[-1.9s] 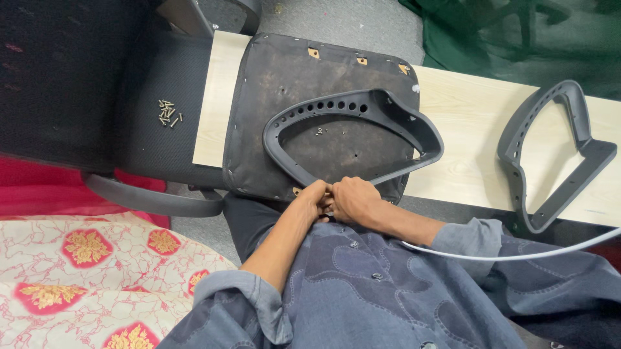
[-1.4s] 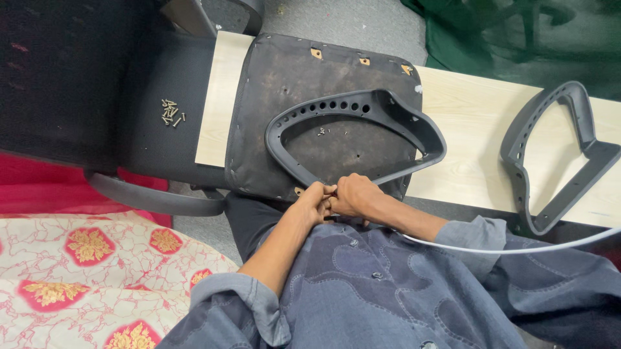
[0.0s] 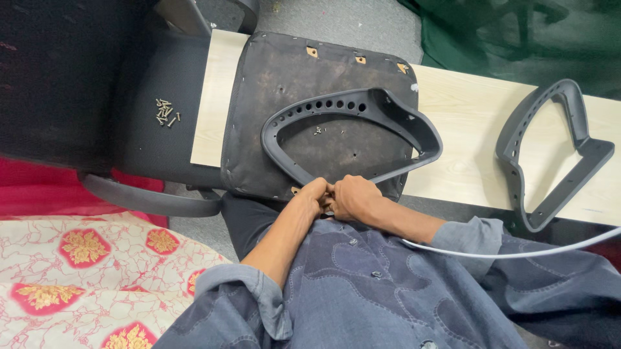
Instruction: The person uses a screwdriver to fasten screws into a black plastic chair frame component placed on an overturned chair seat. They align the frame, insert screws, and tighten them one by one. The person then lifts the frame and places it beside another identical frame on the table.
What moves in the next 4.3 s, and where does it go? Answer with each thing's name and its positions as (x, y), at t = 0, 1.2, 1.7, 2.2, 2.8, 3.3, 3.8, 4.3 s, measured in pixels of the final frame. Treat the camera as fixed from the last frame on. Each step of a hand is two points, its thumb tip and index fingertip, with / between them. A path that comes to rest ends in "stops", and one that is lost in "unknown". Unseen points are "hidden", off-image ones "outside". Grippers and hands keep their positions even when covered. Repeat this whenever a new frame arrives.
black plastic armrest frame: (371, 108) (372, 109) (373, 109) (370, 107) (363, 100) (357, 98) (345, 85) (352, 93)
red and black screwdriver: hidden hidden hidden (338, 194) (353, 167) (367, 165) (364, 152) (358, 137)
left hand: (334, 188)/(340, 190) (333, 193)/(338, 192) (338, 189)/(339, 195) (339, 183)/(338, 195) (293, 157)/(264, 166) (282, 143)/(276, 162) (301, 162)/(305, 180) (287, 162)/(291, 180)
right hand: (332, 205)/(344, 201) (338, 208)/(346, 203) (332, 208)/(354, 208) (339, 197)/(351, 209) (354, 177)/(367, 179) (366, 173)/(377, 181) (364, 161)/(374, 161) (357, 147)/(368, 147)

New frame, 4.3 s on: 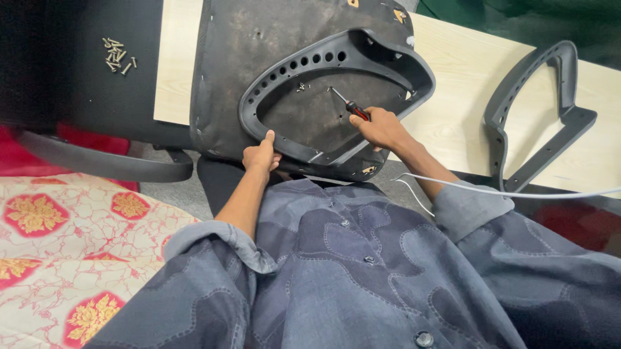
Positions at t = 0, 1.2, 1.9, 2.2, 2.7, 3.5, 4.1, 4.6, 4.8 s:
red and black screwdriver: (352, 107) (351, 113) (346, 136) (344, 142) (346, 140) (343, 145) (341, 145) (345, 137) (340, 136)
small metal screw: (333, 96) (333, 96) (311, 110) (310, 115) (296, 117) (297, 122) (294, 123) (302, 118) (296, 115)
left hand: (272, 131)/(276, 151) (284, 136)/(288, 145) (299, 103)/(308, 115) (305, 109)/(310, 112) (288, 120)/(294, 111) (290, 121)/(295, 112) (282, 124)/(289, 116) (258, 122)/(236, 120) (255, 118)/(254, 115)
right hand: (352, 118)/(362, 119) (354, 123)/(362, 127) (352, 149)/(358, 154) (349, 156)/(355, 156) (362, 143)/(361, 148) (357, 143)/(363, 172) (357, 144)/(355, 168) (355, 142)/(360, 154) (352, 144)/(360, 145)

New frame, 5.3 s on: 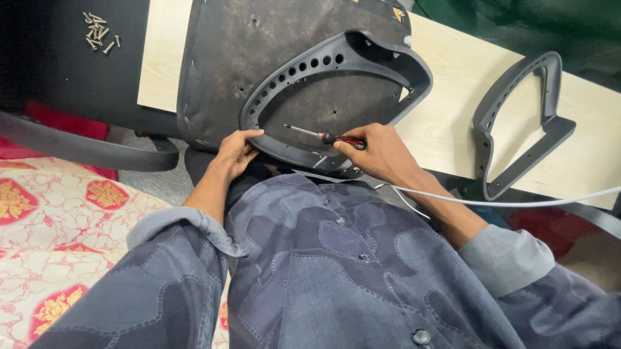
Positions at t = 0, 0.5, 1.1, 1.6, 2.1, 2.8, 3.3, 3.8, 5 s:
red and black screwdriver: (328, 138) (292, 131) (287, 130) (287, 130) (286, 128) (290, 121) (278, 114) (275, 111) (269, 114)
small metal screw: (286, 126) (258, 124) (254, 123) (254, 124) (254, 123) hidden hidden hidden hidden
left hand: (261, 132)/(258, 129) (263, 129)/(260, 124) (264, 130)/(261, 125) (264, 130)/(262, 125) (265, 129)/(263, 125) (264, 129)/(259, 124) (261, 123)/(258, 117) (262, 122)/(258, 118) (258, 116)/(254, 109)
right hand: (341, 146)/(347, 141) (295, 136)/(310, 133) (291, 135)/(308, 132) (292, 134)/(306, 129) (289, 129)/(305, 130) (306, 130)/(300, 110) (282, 105)/(290, 109) (279, 119)/(280, 103) (278, 108)/(284, 117)

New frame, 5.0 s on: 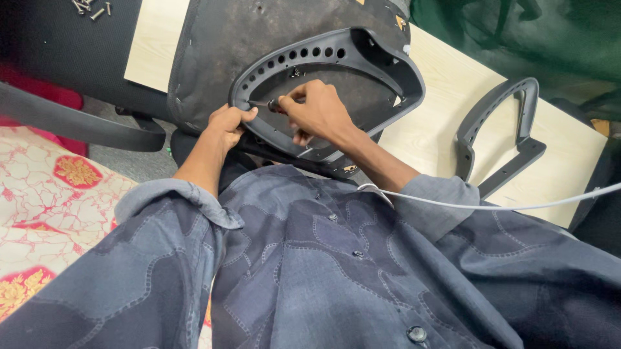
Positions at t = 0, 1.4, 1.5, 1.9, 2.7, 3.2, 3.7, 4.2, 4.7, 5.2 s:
black plastic armrest frame: (351, 53) (353, 56) (352, 56) (350, 57) (349, 56) (353, 54) (353, 59) (358, 62) (360, 69) (363, 75)
red and black screwdriver: (275, 106) (274, 101) (272, 103) (272, 106) (270, 105) (269, 103) (277, 105) (288, 102) (283, 111) (282, 118)
left hand: (255, 110)/(251, 102) (255, 113)/(251, 103) (255, 113)/(251, 102) (254, 114)/(250, 102) (255, 114)/(250, 105) (246, 111)/(231, 112) (268, 99)/(282, 96) (270, 96)/(280, 104) (267, 108)/(274, 111) (270, 113)/(279, 120)
right hand: (285, 101)/(288, 111) (290, 111)/(272, 91) (285, 113)/(276, 102) (279, 103)/(283, 120) (272, 102)/(275, 113) (275, 110)/(282, 114) (278, 100)/(286, 116) (292, 113)/(298, 98) (286, 119)/(305, 113) (289, 118)/(312, 128)

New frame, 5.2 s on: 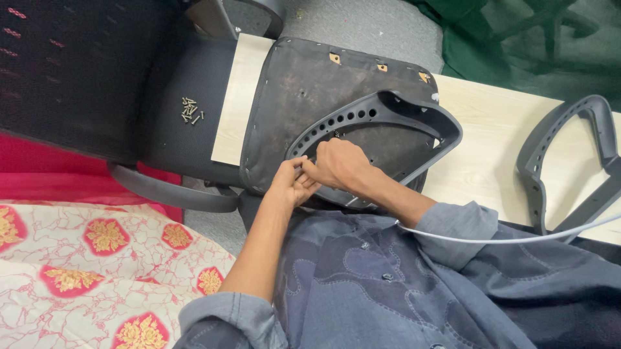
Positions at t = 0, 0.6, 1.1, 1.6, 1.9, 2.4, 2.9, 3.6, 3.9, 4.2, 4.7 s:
right hand: (310, 163)/(333, 168) (319, 171)/(331, 167) (312, 164)/(332, 166) (312, 167)/(331, 164) (311, 164)/(331, 170) (316, 172)/(326, 167) (317, 176)/(328, 170) (312, 165)/(328, 169) (314, 175)/(330, 174) (312, 182)/(330, 173) (318, 173)/(328, 180)

